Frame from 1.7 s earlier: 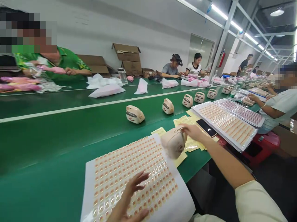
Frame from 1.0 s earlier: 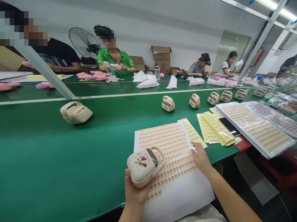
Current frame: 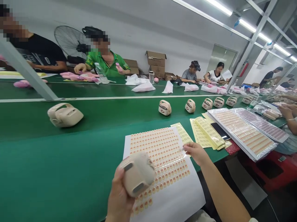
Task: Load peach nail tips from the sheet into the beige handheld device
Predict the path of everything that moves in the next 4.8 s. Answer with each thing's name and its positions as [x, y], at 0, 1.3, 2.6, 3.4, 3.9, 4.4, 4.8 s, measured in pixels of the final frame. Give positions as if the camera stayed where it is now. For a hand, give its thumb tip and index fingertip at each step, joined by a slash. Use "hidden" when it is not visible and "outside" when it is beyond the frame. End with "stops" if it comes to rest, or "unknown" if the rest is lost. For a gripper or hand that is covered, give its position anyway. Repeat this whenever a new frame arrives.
beige handheld device with handle: [137, 175] [133, 175] [136, 184] [140, 183] [134, 185] [143, 190] [151, 195]
left hand: [123, 164]/[130, 159] [115, 172]/[120, 163] [115, 191]/[129, 170] [122, 187]/[134, 169] [118, 188]/[128, 172] [149, 208]/[128, 179] [150, 205]/[144, 182]
right hand: [182, 147]/[184, 150] [192, 136]/[192, 139] [152, 173]/[155, 179] [147, 180]/[160, 158] [154, 196]/[150, 191] [159, 170]/[162, 172] [150, 184]/[155, 182]

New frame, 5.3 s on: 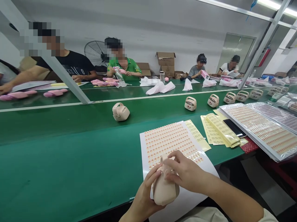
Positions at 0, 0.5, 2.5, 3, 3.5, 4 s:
beige handheld device with handle: [166, 185] [159, 170] [185, 102] stops
beige handheld device with handle: [121, 112] [121, 112] hidden hidden [157, 155] [168, 150]
left hand: [165, 195]/[160, 173] [166, 201]/[151, 167] unknown
right hand: [167, 177]/[162, 169] [164, 160]/[167, 161] [194, 140]/[193, 135] [204, 139]/[203, 140] [201, 138]/[203, 141] [173, 150]/[176, 151]

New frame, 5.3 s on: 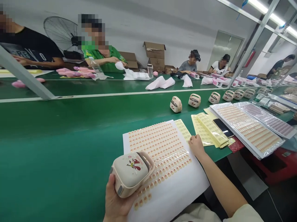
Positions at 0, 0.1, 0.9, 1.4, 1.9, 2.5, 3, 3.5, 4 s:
beige handheld device with handle: [132, 173] [129, 175] [122, 185] [137, 180] [139, 181] [142, 179] [126, 189] [110, 194] [163, 181]
left hand: [111, 171]/[121, 161] [107, 177]/[117, 164] [98, 197]/[116, 173] [116, 189]/[133, 166] [118, 190]/[135, 165] [121, 190]/[140, 166] [97, 206]/[117, 178] [82, 216]/[104, 182] [165, 195]/[157, 168]
right hand: [190, 141]/[189, 141] [186, 146]/[183, 142] [149, 193]/[150, 193] [147, 176]/[151, 178] [151, 174]/[153, 180] [153, 173]/[159, 174] [152, 193]/[148, 180] [151, 201]/[152, 203] [166, 170]/[169, 170]

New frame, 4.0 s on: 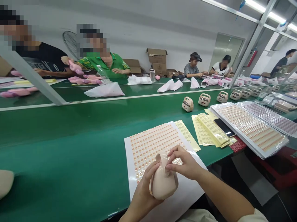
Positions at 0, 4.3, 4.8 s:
beige handheld device with handle: [163, 179] [182, 102] [182, 102]
narrow yellow sticker sheet: [187, 135] [187, 135] [184, 130]
right hand: [164, 168]/[167, 168] [190, 142]/[187, 143] [189, 153]/[187, 143]

